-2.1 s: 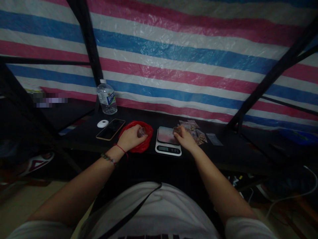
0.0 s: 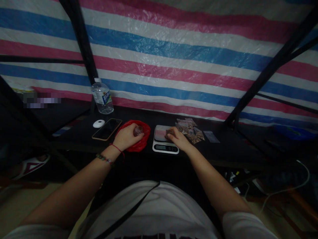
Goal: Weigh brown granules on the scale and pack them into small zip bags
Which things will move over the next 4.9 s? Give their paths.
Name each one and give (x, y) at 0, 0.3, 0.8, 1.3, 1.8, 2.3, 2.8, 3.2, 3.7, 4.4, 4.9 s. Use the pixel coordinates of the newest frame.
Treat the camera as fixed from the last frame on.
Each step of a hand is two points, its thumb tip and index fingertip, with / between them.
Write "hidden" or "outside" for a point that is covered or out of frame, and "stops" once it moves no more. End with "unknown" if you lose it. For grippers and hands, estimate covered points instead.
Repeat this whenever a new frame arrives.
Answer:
small zip bag of brown granules: (169, 133) (169, 133) (169, 133) (172, 130) (175, 127) (173, 130) (173, 130) (172, 132) (174, 129) (175, 129) (169, 134)
right hand: (168, 135)/(168, 131) (168, 135)/(168, 132) (168, 135)/(168, 131) (170, 132)/(171, 128) (174, 130)/(174, 126) (171, 132)/(171, 129) (171, 132)/(172, 128) (170, 134)/(170, 130) (172, 132)/(172, 128) stops

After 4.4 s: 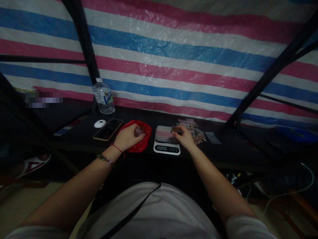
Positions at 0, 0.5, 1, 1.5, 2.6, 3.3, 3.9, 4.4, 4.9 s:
small zip bag of brown granules: (176, 130) (171, 135) (171, 135) (171, 135) (162, 131) (140, 124) (146, 128) (141, 129) (140, 128)
small clear plastic scoop cup: (139, 131) (139, 130) (139, 131) (137, 128) (137, 129) (137, 127) (129, 124) (132, 130) (131, 127)
left hand: (144, 134)/(140, 131) (144, 134)/(139, 131) (144, 134)/(140, 130) (142, 132)/(137, 124) (142, 133)/(139, 127) (143, 130)/(139, 125) (131, 129)/(130, 124) (133, 133)/(132, 128) (133, 132)/(133, 129)
right hand: (173, 133)/(174, 128) (174, 132)/(175, 127) (181, 127)/(178, 125) (179, 128)/(178, 126) (161, 134)/(162, 126) (140, 127)/(135, 119) (145, 131)/(142, 128) (144, 128)/(141, 127) (140, 132)/(137, 130)

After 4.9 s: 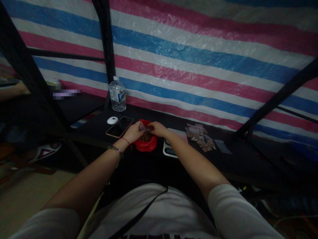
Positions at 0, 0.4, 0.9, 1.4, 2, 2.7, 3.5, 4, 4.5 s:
small zip bag of brown granules: (150, 129) (152, 127) (149, 133) (149, 133) (152, 130) (149, 131) (152, 130) (160, 130) (182, 135)
small clear plastic scoop cup: (142, 127) (139, 122) (141, 130) (141, 128) (140, 126) (141, 128) (139, 121) (141, 124) (147, 126)
left hand: (144, 132)/(144, 128) (143, 126)/(141, 123) (143, 137)/(144, 131) (144, 133)/(143, 129) (144, 130)/(142, 127) (143, 133)/(142, 130) (146, 124)/(141, 122) (149, 125)/(145, 123) (153, 130)/(151, 126)
right hand: (150, 133)/(147, 130) (151, 132)/(148, 128) (149, 137)/(146, 136) (148, 138)/(146, 135) (151, 135)/(149, 130) (149, 136)/(145, 132) (149, 135)/(150, 128) (157, 134)/(158, 127) (180, 137)/(180, 132)

